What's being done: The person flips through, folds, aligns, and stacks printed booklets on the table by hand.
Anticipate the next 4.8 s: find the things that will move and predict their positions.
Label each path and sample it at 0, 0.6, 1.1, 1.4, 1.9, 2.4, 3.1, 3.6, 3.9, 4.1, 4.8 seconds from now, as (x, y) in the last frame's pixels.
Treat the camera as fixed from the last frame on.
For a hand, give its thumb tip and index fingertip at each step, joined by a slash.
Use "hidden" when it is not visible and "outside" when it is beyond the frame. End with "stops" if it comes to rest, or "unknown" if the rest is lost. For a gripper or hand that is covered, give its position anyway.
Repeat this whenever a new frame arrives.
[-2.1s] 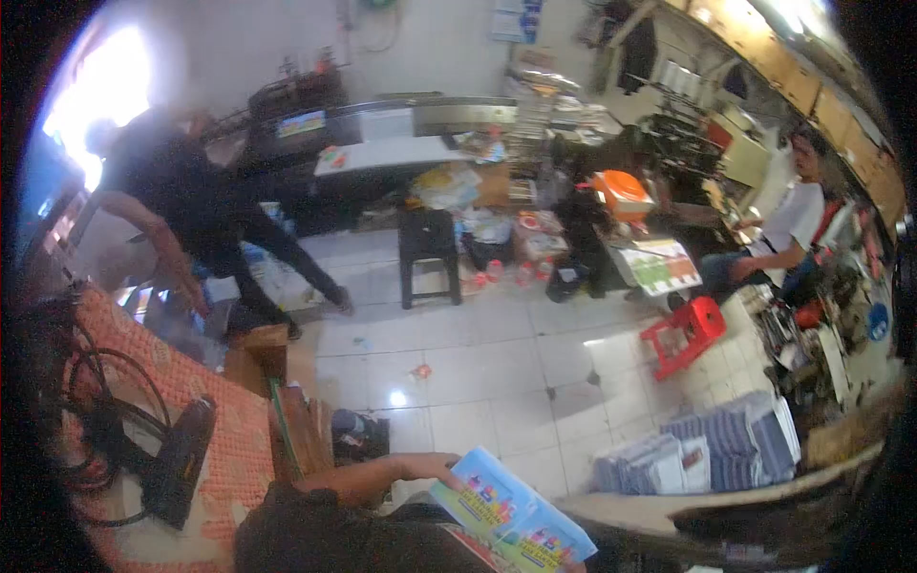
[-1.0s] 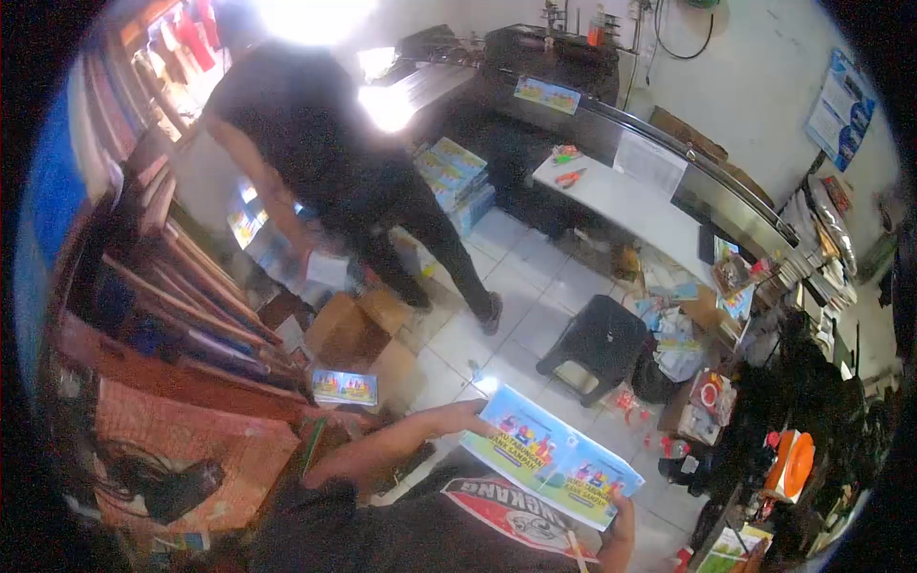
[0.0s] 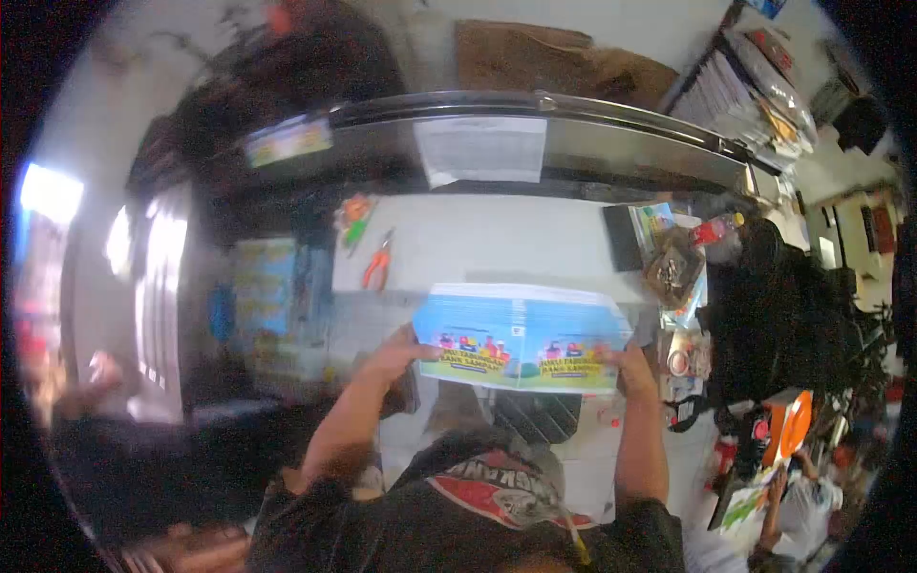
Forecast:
stack of blue printed booklets: (519, 341) (499, 265) (502, 259) (504, 257) (530, 258) (513, 253) stops
left hand: (440, 353)/(444, 330) (433, 244)/(437, 244) (434, 231)/(438, 228) (440, 230)/(440, 227) (474, 215)/(465, 221) (404, 323)/(416, 327) (492, 403)/(495, 406) (456, 370)/(456, 371) (458, 384)/(460, 395) (447, 360)/(455, 375) (424, 360)/(423, 358)
right hand: (594, 355)/(595, 333) (558, 240)/(562, 247) (566, 245)/(569, 249) (565, 238)/(561, 243) (592, 243)/(588, 247) (610, 145)/(620, 118) (526, 123)/(518, 105) (527, 117)/(518, 99) stops

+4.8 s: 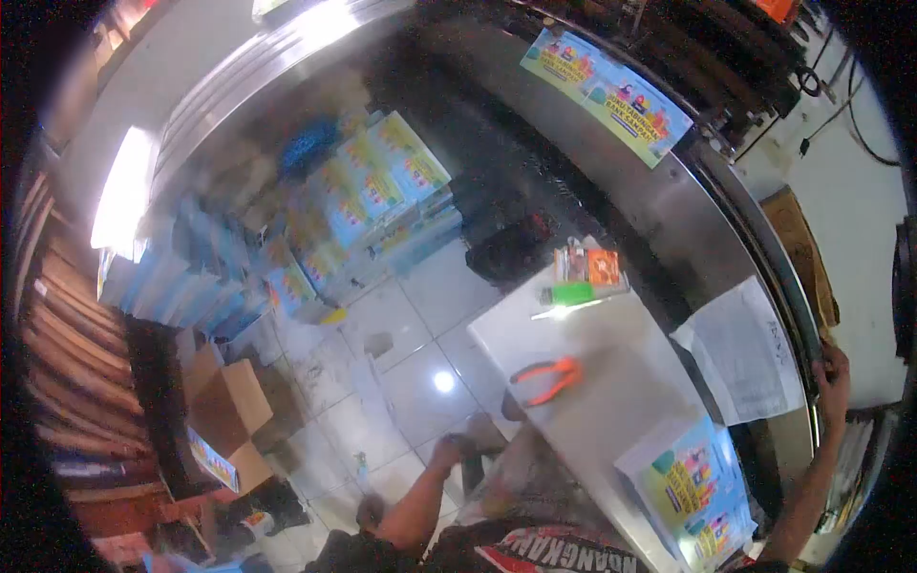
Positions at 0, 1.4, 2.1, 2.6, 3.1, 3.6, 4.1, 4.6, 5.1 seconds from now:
blue printed booklet: (606, 95) (520, 127) (748, 484) (729, 545) (710, 541) outside outside outside outside
left hand: (459, 436)/(459, 430) (464, 158)/(457, 154) (760, 536)/(777, 488) (722, 536)/(745, 490) (692, 537)/(719, 484) (671, 556)/(685, 545) outside outside outside
right hand: (819, 365)/(827, 348) (819, 372)/(831, 351) (796, 538)/(815, 531) (763, 567)/(776, 546) (749, 564)/(764, 536) outside/(753, 571) outside outside outside

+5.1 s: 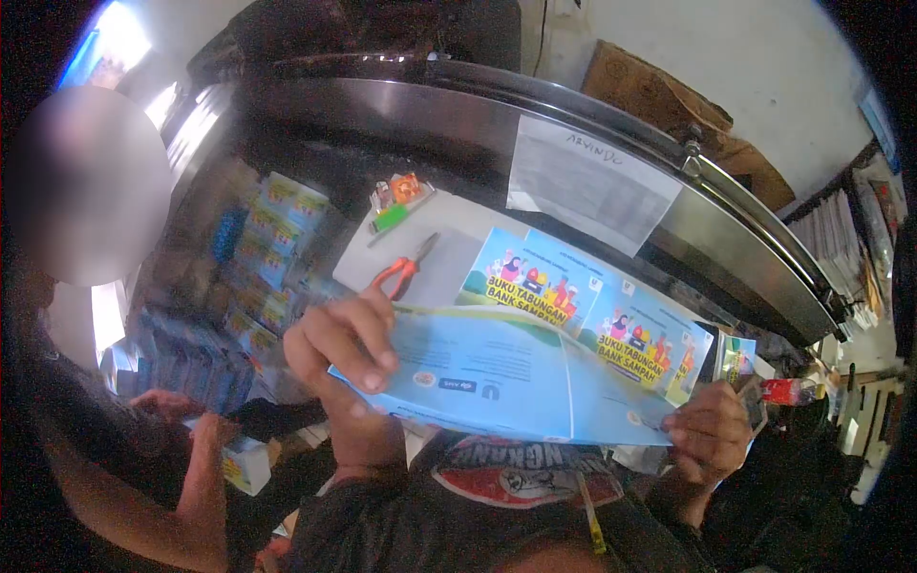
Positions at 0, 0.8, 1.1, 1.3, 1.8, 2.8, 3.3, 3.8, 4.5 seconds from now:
blue printed booklet: (516, 378) (504, 385) (505, 383) (502, 382) (496, 389) (266, 134) (242, 133) (208, 110) (213, 113)
left hand: (369, 419)/(347, 387) (358, 434)/(331, 398) (338, 418)/(338, 403) (341, 426)/(338, 412) (344, 421)/(334, 403) (344, 168)/(357, 153) (266, 154)/(258, 140) (185, 99)/(180, 109) (215, 132)/(210, 128)
right hand: (671, 451)/(673, 440) (663, 454)/(670, 446) (662, 452)/(669, 443) (662, 456)/(668, 446) (663, 461)/(666, 448) (417, 222)/(374, 210) (382, 206)/(337, 190) (625, 145)/(632, 134) (673, 257)/(684, 232)

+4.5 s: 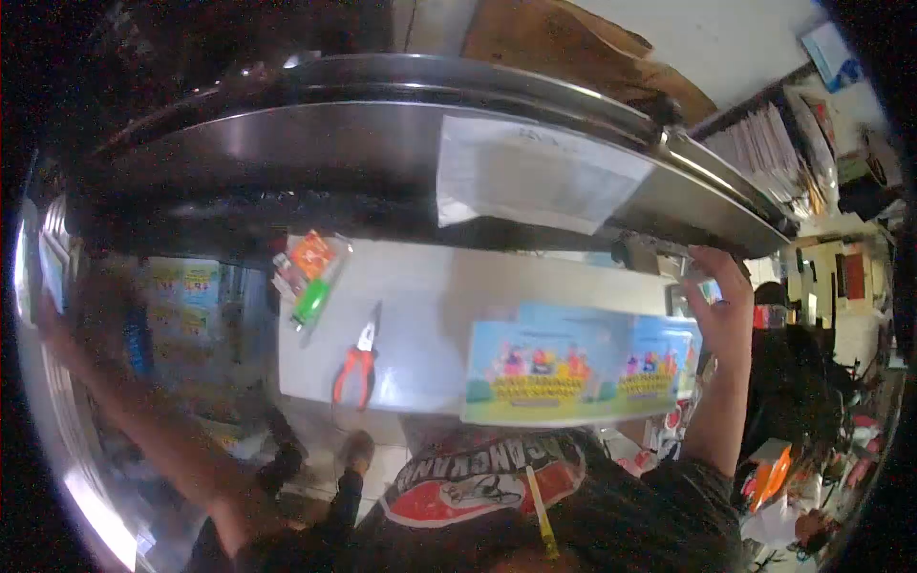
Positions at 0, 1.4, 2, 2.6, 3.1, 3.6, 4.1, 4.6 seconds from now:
blue printed booklet: (53, 269) (47, 331) (47, 331) (47, 331) (47, 331) hidden hidden hidden
blue printed booklet: (587, 375) (572, 312) (560, 354) (556, 302) outside (467, 86) stops
blue printed booklet: hidden hidden hidden hidden (635, 373) (635, 373) (652, 380) (708, 220)
left hand: (63, 307)/(58, 300) (603, 435)/(624, 415) (585, 477)/(596, 475) (609, 442)/(625, 414) (535, 460)/(535, 456) (456, 411)/(438, 385) (487, 382)/(467, 353) (419, 379)/(401, 363)
right hand: (687, 288)/(696, 256) (686, 308)/(673, 285) (624, 437)/(637, 398) (669, 324)/(654, 297) (704, 120)/(684, 63) (637, 288)/(631, 230) (658, 413)/(665, 372) (784, 226)/(777, 203)

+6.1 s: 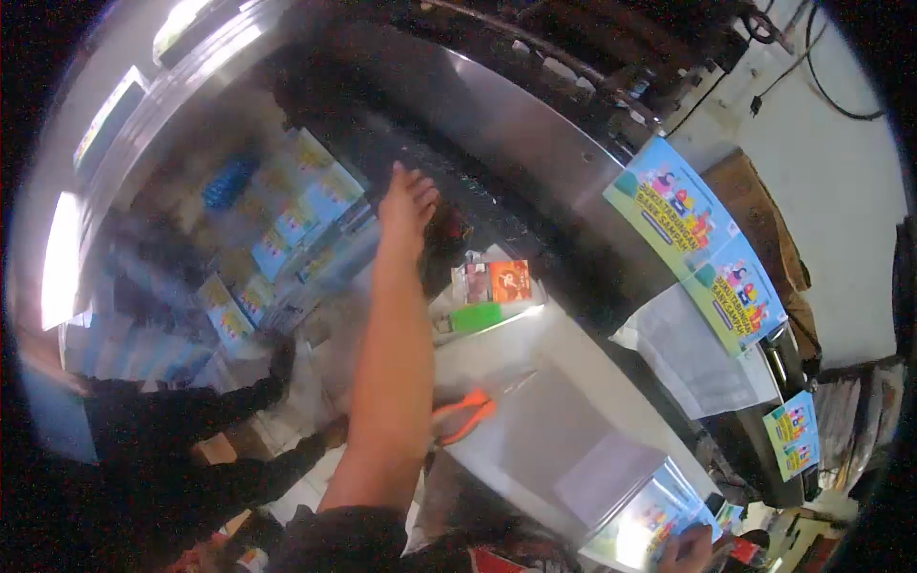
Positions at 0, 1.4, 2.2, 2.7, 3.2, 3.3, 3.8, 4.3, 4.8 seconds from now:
blue printed booklet: (696, 249) (696, 249) (696, 249) (696, 249) (480, 98) (429, 77) (356, 310) (689, 422) (603, 513)
left hand: (390, 166)/(415, 174) (420, 169)/(434, 197) (420, 181)/(428, 202) (479, 78)/(484, 99) unknown
right hand: (677, 534)/(680, 542) outside outside outside unknown

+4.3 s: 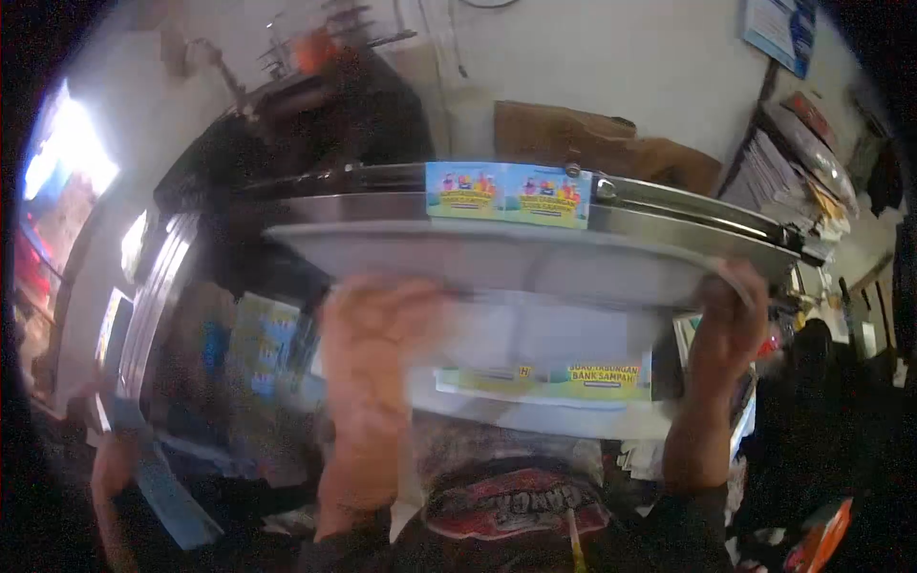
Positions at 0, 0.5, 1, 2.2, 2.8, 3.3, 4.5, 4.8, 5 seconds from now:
blue printed booklet: (523, 272) (573, 386) (580, 394) (588, 390) (592, 389) (593, 390) (185, 247) (174, 244) (175, 247)
left hand: (380, 358)/(358, 267) (428, 378)/(440, 355) (439, 393)/(449, 367) (444, 400)/(452, 363) (446, 401)/(460, 369) (448, 398)/(458, 360) (186, 262)/(175, 269) (163, 257)/(159, 265) (171, 262)/(161, 269)
right hand: (698, 288)/(708, 274) (723, 312)/(720, 295) (732, 321)/(731, 298) (746, 339)/(754, 318) (750, 341)/(756, 321) (746, 341)/(754, 322) (359, 274)/(340, 266) (522, 226)/(520, 207) (571, 255)/(575, 240)

